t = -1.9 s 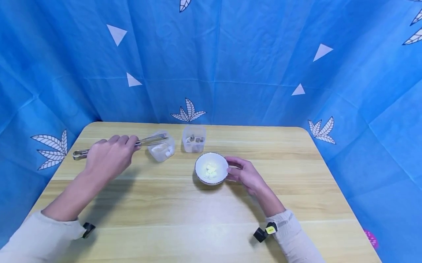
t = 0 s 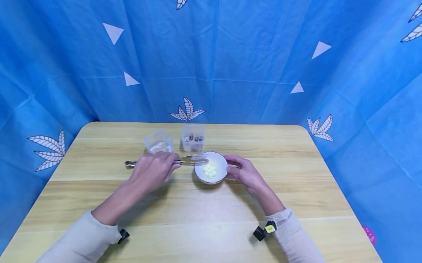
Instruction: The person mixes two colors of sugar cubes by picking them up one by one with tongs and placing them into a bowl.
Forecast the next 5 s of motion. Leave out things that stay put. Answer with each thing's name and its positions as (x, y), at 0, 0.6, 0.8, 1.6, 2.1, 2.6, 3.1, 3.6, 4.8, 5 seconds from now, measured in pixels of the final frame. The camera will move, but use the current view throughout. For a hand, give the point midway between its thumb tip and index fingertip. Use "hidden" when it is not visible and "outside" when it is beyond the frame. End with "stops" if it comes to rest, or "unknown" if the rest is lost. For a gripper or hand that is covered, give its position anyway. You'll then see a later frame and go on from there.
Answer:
metal tongs: (167, 162) (150, 152) (143, 147) (120, 132) (130, 126) (142, 126) (150, 127) (152, 128) (139, 127) (134, 127)
left hand: (175, 162) (159, 151) (151, 146) (130, 131) (132, 129) (144, 133) (149, 134) (152, 134) (141, 131) (137, 130)

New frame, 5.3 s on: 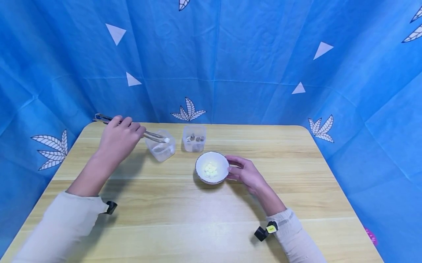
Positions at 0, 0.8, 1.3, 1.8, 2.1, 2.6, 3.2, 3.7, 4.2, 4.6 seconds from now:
metal tongs: (131, 129) (128, 131) (141, 136) (155, 143) (164, 149) (171, 152) (176, 152) (157, 142) (137, 132) (129, 126)
white sugar cube: (167, 140) (173, 135) (186, 139) (198, 147) (205, 153) (210, 159) (214, 167) hidden hidden hidden
left hand: (135, 131) (138, 131) (151, 136) (165, 143) (174, 149) (180, 154) (184, 153) (169, 144) (148, 133) (140, 128)

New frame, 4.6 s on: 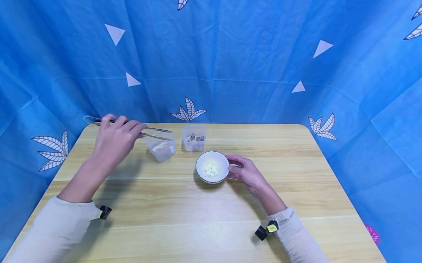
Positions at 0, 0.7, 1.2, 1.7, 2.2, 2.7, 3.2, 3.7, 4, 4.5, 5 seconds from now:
metal tongs: (129, 126) (135, 125) (145, 126) (151, 127) (155, 127) (156, 128) (154, 128) (144, 128) (138, 127) (129, 129) (126, 133)
white sugar cube: hidden hidden hidden hidden hidden hidden (168, 147) (167, 144) (168, 141) (167, 137) (169, 136)
left hand: (140, 128) (139, 126) (147, 130) (154, 131) (155, 130) (155, 131) (153, 132) (146, 129) (141, 128) (133, 130) (136, 132)

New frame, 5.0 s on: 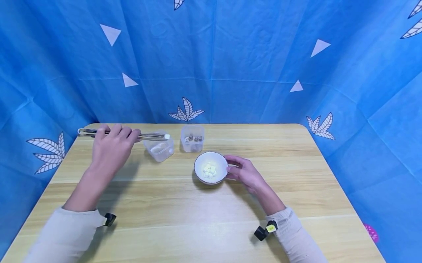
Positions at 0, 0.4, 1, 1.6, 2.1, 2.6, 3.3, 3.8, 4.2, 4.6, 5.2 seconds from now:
metal tongs: (123, 134) (131, 139) (154, 148) (170, 156) (181, 157) (181, 155) (156, 142) (137, 133) (128, 130) (123, 129) (132, 133)
white sugar cube: (167, 137) (176, 138) (196, 147) (208, 161) (216, 165) (217, 169) (217, 169) (217, 169) (217, 169) hidden hidden
left hand: (133, 133) (142, 137) (164, 147) (178, 157) (186, 157) (187, 154) (166, 143) (149, 133) (137, 131) (132, 132) (140, 138)

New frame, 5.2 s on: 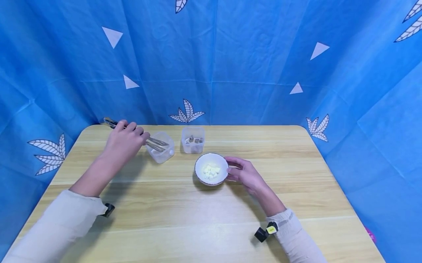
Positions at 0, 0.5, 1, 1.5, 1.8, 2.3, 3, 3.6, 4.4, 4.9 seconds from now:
metal tongs: (134, 134) (140, 133) (147, 132) (153, 132) (152, 132) (146, 132) (127, 132) (139, 137) (167, 150) (181, 151)
white sugar cube: hidden hidden hidden hidden hidden (169, 149) (167, 140) (183, 142) (205, 159) (214, 162)
left hand: (141, 139) (146, 137) (152, 140) (155, 138) (155, 138) (149, 137) (133, 134) (149, 137) (175, 150) (187, 151)

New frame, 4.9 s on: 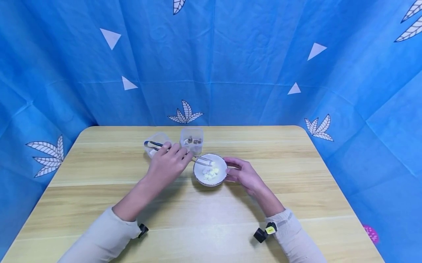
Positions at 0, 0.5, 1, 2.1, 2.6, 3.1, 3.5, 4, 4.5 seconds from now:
metal tongs: (179, 153) (179, 152) (176, 149) (165, 127) (172, 121) (180, 121) stops
left hand: (185, 152) (186, 151) (182, 148) (171, 126) (175, 122) (181, 124) (182, 127) (182, 130) (181, 130)

